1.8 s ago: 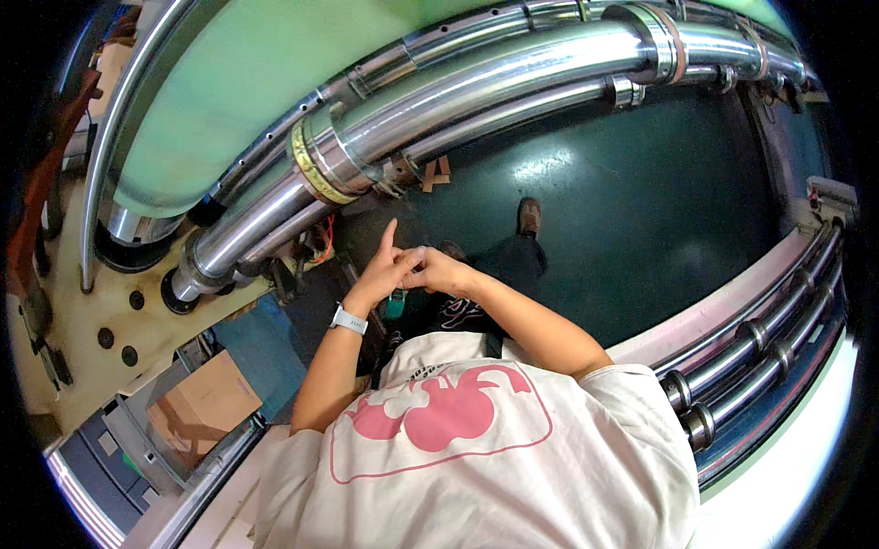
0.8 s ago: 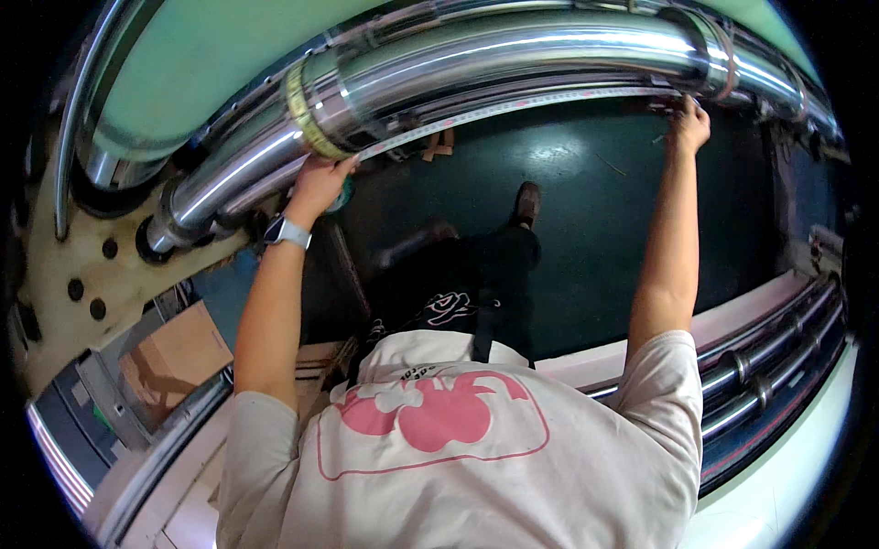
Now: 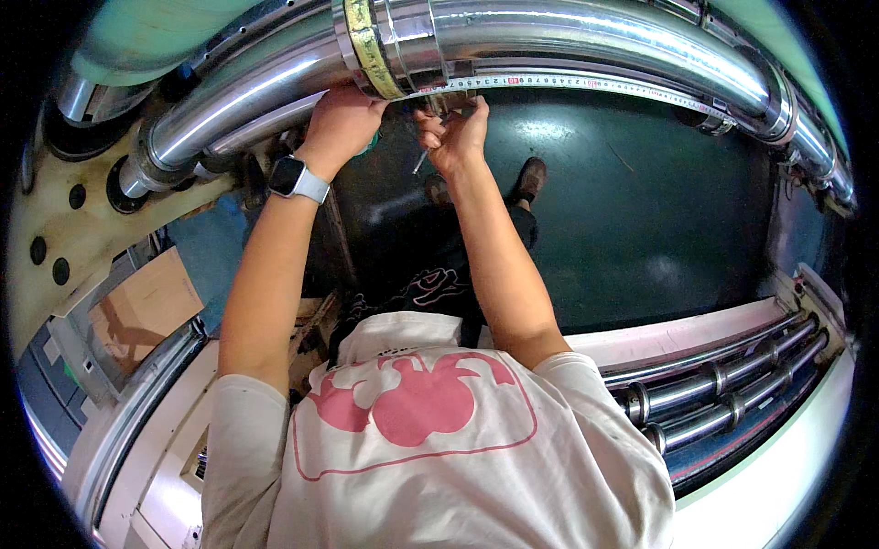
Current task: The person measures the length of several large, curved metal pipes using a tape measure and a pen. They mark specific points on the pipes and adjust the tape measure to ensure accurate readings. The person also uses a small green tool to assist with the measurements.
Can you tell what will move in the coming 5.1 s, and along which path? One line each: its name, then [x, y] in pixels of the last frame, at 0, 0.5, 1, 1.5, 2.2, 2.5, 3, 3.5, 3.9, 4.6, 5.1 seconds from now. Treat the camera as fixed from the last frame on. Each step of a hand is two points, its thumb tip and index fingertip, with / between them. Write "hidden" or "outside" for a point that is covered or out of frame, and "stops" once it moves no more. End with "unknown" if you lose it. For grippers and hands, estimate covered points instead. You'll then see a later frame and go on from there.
green tape measure: [364, 140] [366, 142] [365, 142] [364, 142] [363, 140] [364, 141] [366, 141] [368, 142] [370, 140] [380, 234] [315, 270]
metal hex key: [423, 155] [432, 145] [438, 147] [438, 146] [438, 145] [438, 145] [439, 146] [440, 148] [450, 151] [483, 110] [533, 101]
small steel shaft collar: [453, 91] [466, 87] stops
left hand: [388, 95]/[382, 91] [390, 95]/[379, 97] [387, 98]/[380, 88] [387, 96]/[381, 91] [389, 95]/[380, 91] [388, 94]/[378, 92] [390, 94]/[382, 88] [392, 92]/[386, 84] [391, 92]/[383, 85] [411, 218]/[384, 210] [344, 221]/[322, 223]
right hand: [480, 96]/[431, 98] [482, 91]/[450, 89] [488, 89]/[458, 91] [487, 88]/[456, 91] [489, 87]/[454, 89] [489, 87]/[455, 90] [489, 86]/[455, 91] [485, 87]/[455, 92] [491, 90]/[455, 99] [494, 127]/[493, 123] [490, 116]/[490, 111]

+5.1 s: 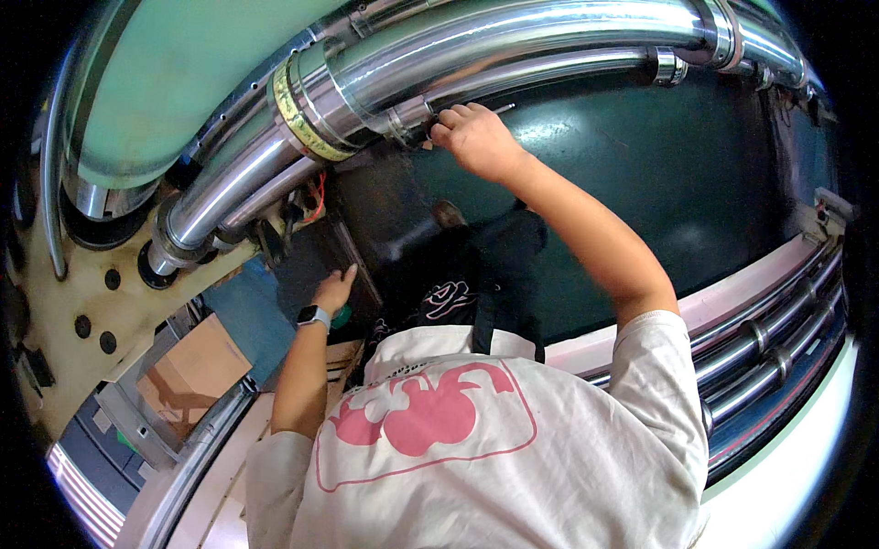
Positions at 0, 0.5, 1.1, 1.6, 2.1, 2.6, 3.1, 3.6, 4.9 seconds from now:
green tape measure: [339, 314] [346, 304] [340, 281] [326, 201] [340, 173] [346, 171] [348, 187] [358, 182] [388, 201]
metal hex key: [481, 117] [429, 145] [390, 146] [406, 151] [414, 155] [449, 155] [449, 145] [451, 133] [356, 8]
left hand: [355, 266]/[338, 271] [369, 256]/[357, 270] [367, 244]/[355, 255] [306, 165]/[329, 157] [303, 136]/[333, 123] [305, 133]/[333, 121] [315, 148]/[344, 131] [314, 145]/[338, 131] [362, 157]/[380, 149]
right hand: [446, 143]/[445, 138] [430, 147]/[448, 152] [388, 153]/[371, 160] [374, 160]/[369, 162] [391, 159]/[380, 172] [467, 169]/[470, 165] [478, 151]/[478, 148] [469, 133]/[472, 126] [378, 20]/[374, 21]

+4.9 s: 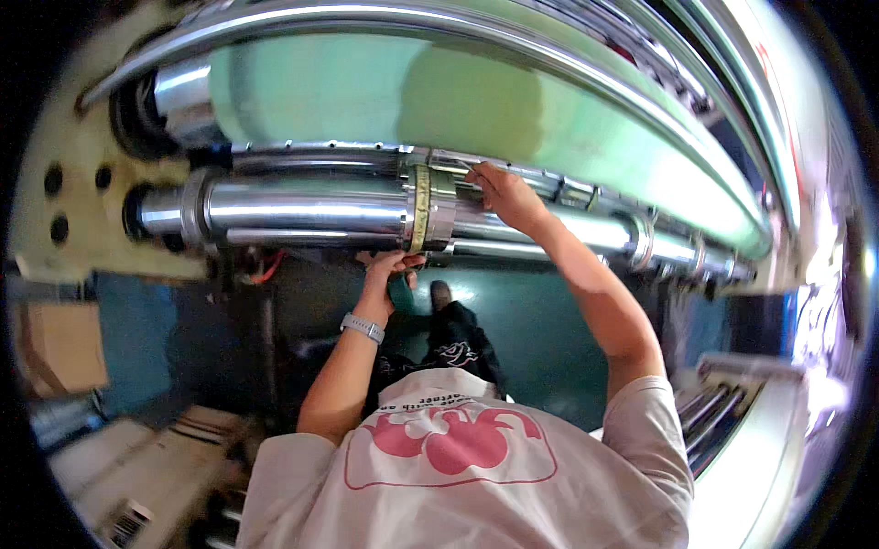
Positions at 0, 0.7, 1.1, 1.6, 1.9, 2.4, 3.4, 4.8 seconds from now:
green tape measure: [401, 291] [449, 285] [444, 286] [444, 289] [444, 288] [443, 288] [443, 291] [440, 300]
left hand: [400, 253]/[412, 254] [429, 257]/[446, 257] [426, 257]/[441, 246] [423, 258]/[438, 248] [423, 258]/[440, 248] [424, 260]/[443, 252] [416, 254]/[440, 257] [412, 267]/[439, 259]
right hand: [481, 184]/[476, 181] [459, 176]/[435, 160] [461, 182]/[445, 168] [450, 179]/[432, 173] [452, 178]/[432, 170] [455, 178]/[437, 171] [466, 162]/[450, 157] [457, 171]/[449, 157]

